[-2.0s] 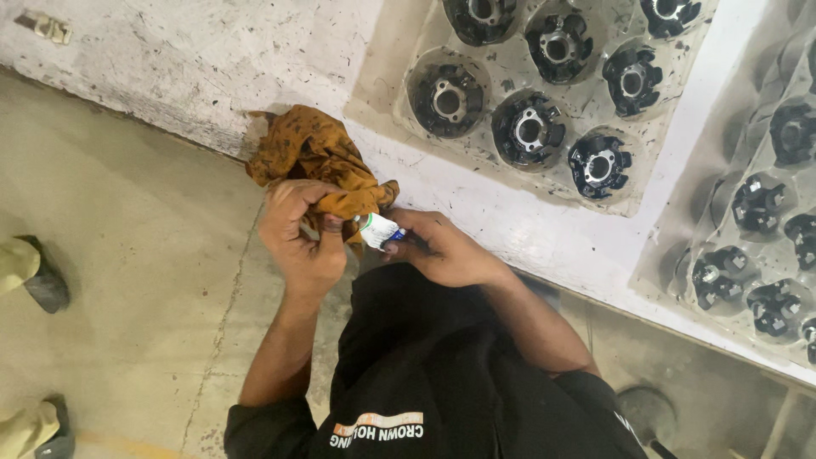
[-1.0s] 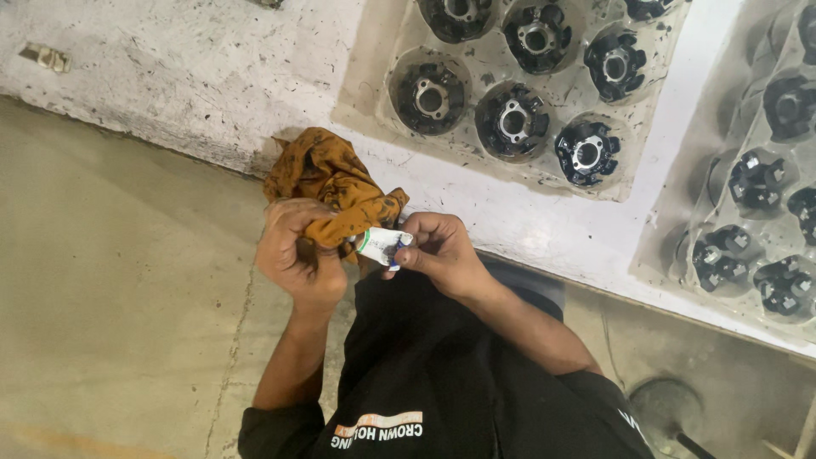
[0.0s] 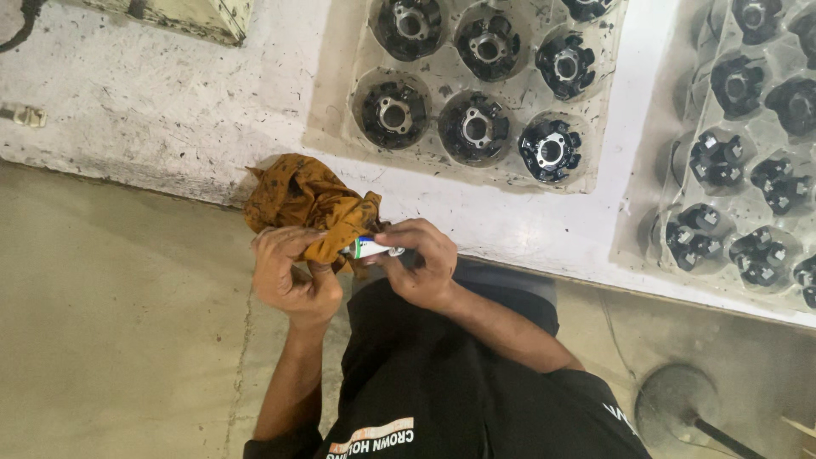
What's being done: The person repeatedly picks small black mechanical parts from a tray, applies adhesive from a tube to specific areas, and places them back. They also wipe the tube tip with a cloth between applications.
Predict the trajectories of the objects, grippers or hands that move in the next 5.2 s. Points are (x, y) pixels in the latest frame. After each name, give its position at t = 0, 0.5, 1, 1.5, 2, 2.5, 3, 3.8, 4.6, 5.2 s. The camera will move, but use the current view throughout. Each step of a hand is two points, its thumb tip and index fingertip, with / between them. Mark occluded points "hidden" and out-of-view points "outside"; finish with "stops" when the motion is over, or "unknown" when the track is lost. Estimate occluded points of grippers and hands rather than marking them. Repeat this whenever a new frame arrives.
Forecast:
stained orange cloth: (310, 207) (311, 207) (73, 73) (134, 95) stops
white adhesive tube with nozzle: (371, 247) (371, 243) (470, 199) (488, 221) (482, 233) (493, 245) (483, 255) (508, 280) (495, 281) (498, 285)
black round stator with metal hub: (393, 115) (393, 115) (393, 115) (393, 115) (394, 115) (416, 199) (425, 207) (472, 243) stops
left hand: (323, 237)/(316, 234) (309, 238)/(304, 230) outside (371, 148)/(371, 134) (401, 159)/(377, 124) (371, 223)/(377, 188) (373, 236)/(375, 155) (417, 256)/(433, 206) (433, 248)/(457, 212) (427, 242)/(454, 211)
right hand: (379, 249)/(383, 239) (383, 243)/(393, 234) (483, 207)/(483, 192) (500, 227)/(501, 211) (497, 239)/(496, 224) (509, 254)/(508, 237) (494, 264)/(497, 246) (516, 289)/(540, 289) (514, 291)/(525, 294) (517, 294)/(527, 299)

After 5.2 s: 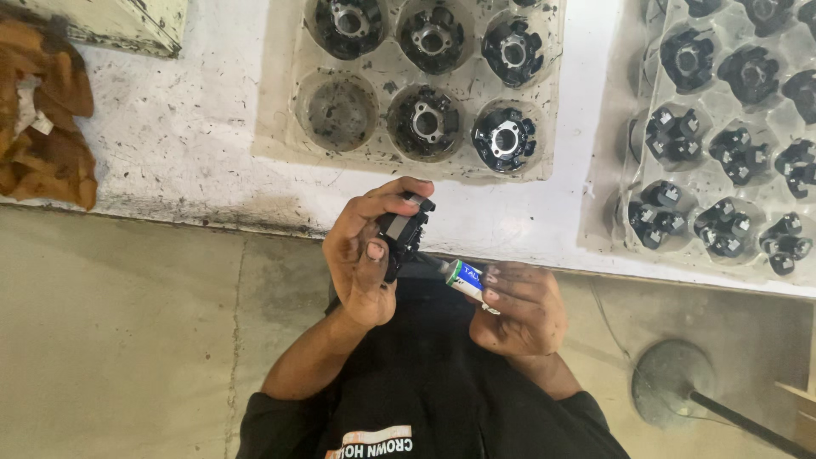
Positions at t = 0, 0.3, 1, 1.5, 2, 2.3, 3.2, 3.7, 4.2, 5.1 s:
white adhesive tube with nozzle: (465, 279) (463, 281) (470, 279) (461, 275) (497, 251) (500, 234) (468, 262) (466, 277) (468, 278) (480, 274)
black round stator with metal hub: (400, 235) (390, 236) (397, 237) (395, 232) (346, 117) (335, 114) stops
black round stator with metal hub: (348, 23) (348, 23) (348, 23) (348, 23) (348, 23) (351, 23) (355, 194) (403, 225) (405, 225) (406, 232)
left hand: (376, 242)/(406, 207) (342, 236)/(380, 203) (348, 227)/(385, 191) (342, 213)/(387, 192) (322, 78)/(334, 75) (357, 42)/(344, 32) (337, 225)/(340, 161) (384, 252)/(408, 208) (390, 240)/(412, 203) (351, 221)/(396, 183)
right hand: (486, 286)/(494, 291) (481, 286)/(491, 293) (478, 289)/(497, 293) (472, 282)/(489, 287) (506, 259)/(531, 250) (512, 243)/(523, 225) (483, 268)/(501, 266) (481, 279)/(498, 291) (486, 286)/(495, 294) (491, 283)/(511, 292)

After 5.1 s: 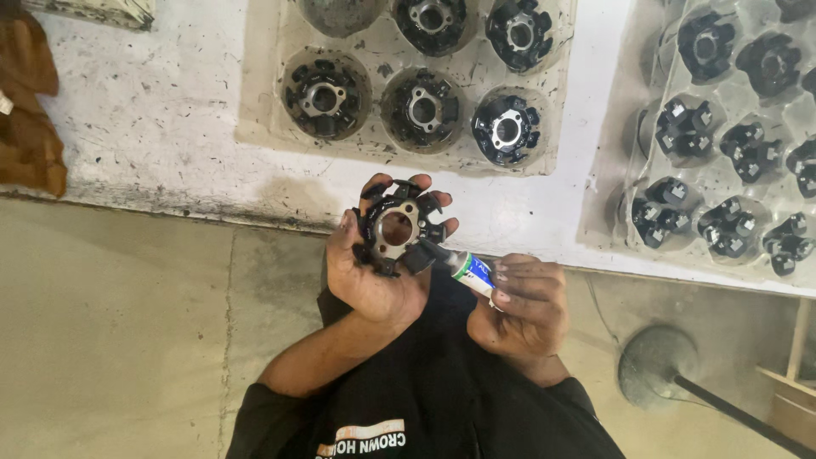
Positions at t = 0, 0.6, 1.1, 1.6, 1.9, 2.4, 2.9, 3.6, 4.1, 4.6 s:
white adhesive tube with nozzle: (474, 273) (468, 268) (510, 259) (518, 247) (527, 235) (517, 245) (491, 231) (437, 269) (472, 273) (472, 262)
black round stator with metal hub: (398, 228) (392, 220) (378, 105) outside (341, 7) stops
black round stator with metal hub: (422, 110) (422, 110) (422, 110) (422, 110) (422, 110) (394, 118) (173, 199) (314, 227) (263, 184) (198, 149)
right hand: (485, 282)/(506, 293) (481, 272)/(496, 285) (517, 267)/(546, 277) (527, 257)/(554, 259) (539, 250)/(556, 233) (527, 257)/(544, 240) (503, 238)/(516, 222) (448, 276)/(474, 279) (476, 282)/(505, 291) (478, 270)/(506, 274)

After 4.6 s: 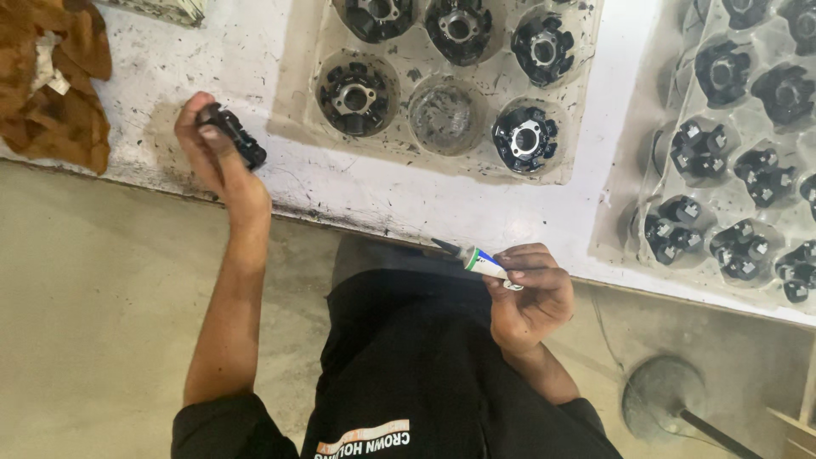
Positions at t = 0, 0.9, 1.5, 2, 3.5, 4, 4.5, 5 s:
white adhesive tube with nozzle: (483, 264) (470, 297) (471, 297) (470, 294) (542, 282) (562, 278) (592, 289) (523, 289)
black round stator with metal hub: (232, 136) (397, 251) (399, 245) (387, 240) (432, 120) (455, 123) stops
black round stator with metal hub: (458, 28) (458, 28) (458, 28) (458, 28) (458, 28) (475, 39) (492, 49) (411, 218)
left hand: (197, 127)/(194, 89) (366, 272)/(403, 228) (364, 254)/(411, 219) (353, 238)/(378, 208) (405, 84)/(425, 75) unknown
right hand: (489, 272)/(516, 277) (487, 307)/(502, 317) (492, 309)/(496, 318) (492, 302)/(500, 315) (547, 293)/(582, 307) (565, 291)/(600, 302) (594, 302)/(625, 310) (530, 298)/(561, 298)

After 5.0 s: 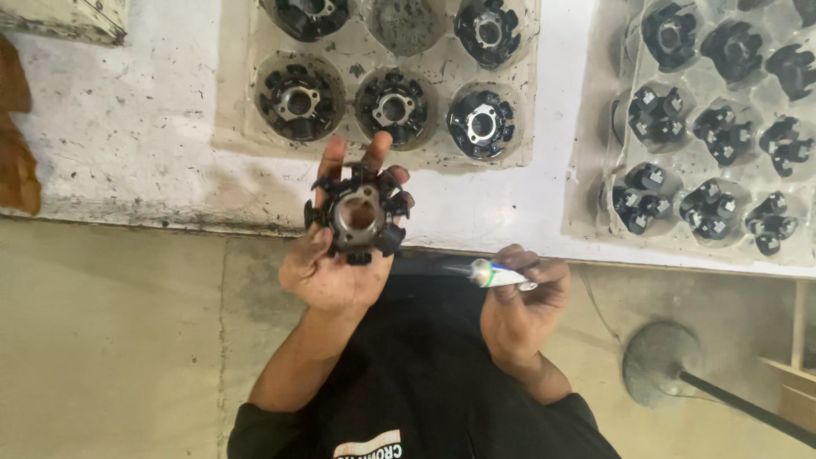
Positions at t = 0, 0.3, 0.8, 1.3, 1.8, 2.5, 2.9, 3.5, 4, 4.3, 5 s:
white adhesive tube with nozzle: (495, 274) (474, 294) (466, 298) (467, 294) (472, 282) (472, 286) (545, 322) (555, 300) (550, 289) (572, 281) (502, 277)
black round stator with metal hub: (358, 215) (392, 247) (403, 246) (397, 234) (388, 237) (398, 239) (410, 205) (412, 17) (422, 36) stops
black round stator with metal hub: (481, 124) (481, 124) (481, 124) (481, 124) (481, 124) (481, 124) (481, 124) (481, 124) (490, 123) (503, 151) (454, 250)
left hand: (331, 240)/(344, 144) (376, 278)/(400, 220) (376, 263)/(415, 226) (365, 242)/(409, 212) (347, 242)/(376, 200) (357, 229)/(394, 204) (368, 181)/(413, 167) outside (493, 158)/(473, 131) (511, 178)/(490, 147) (403, 241)/(451, 197)
right hand: (503, 283)/(534, 279) (480, 300)/(516, 308) (478, 311)/(500, 319) (484, 303)/(499, 313) (477, 292)/(513, 301) (482, 292)/(510, 305) (550, 334)/(594, 345) (555, 314)/(597, 327) (553, 304)/(590, 310) (578, 294)/(606, 297) (512, 286)/(528, 272)

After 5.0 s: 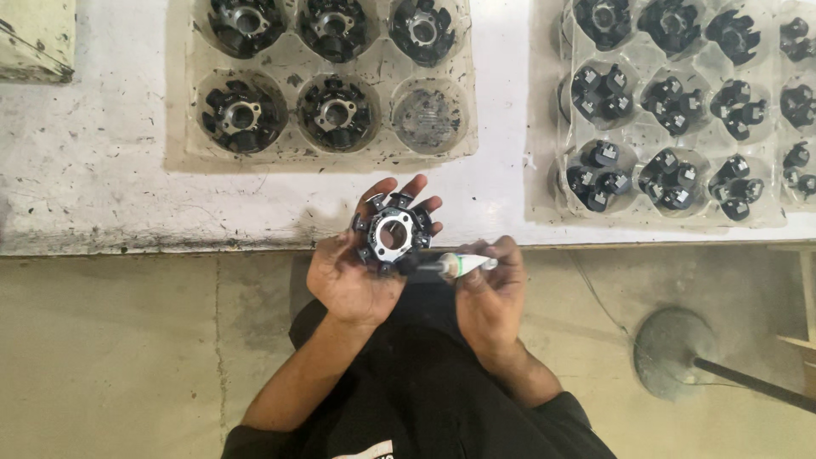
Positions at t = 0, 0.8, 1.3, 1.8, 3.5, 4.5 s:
white adhesive tube with nozzle: (462, 264) (452, 297) (457, 297) (477, 298) (547, 261) (473, 275)
black round stator with metal hub: (391, 235) (389, 247) (389, 239) (384, 243) (428, 119) (428, 119)
black round stator with metal hub: (422, 31) (422, 31) (422, 31) (422, 31) hidden (378, 218)
left hand: (343, 232)/(394, 187) (389, 262)/(401, 223) (380, 251)/(398, 218) (333, 233)/(372, 199) unknown
right hand: (472, 272)/(487, 257) (466, 304)/(485, 313) (474, 309)/(492, 316) (473, 312)/(513, 315) (553, 273)/(587, 283) (477, 280)/(513, 283)

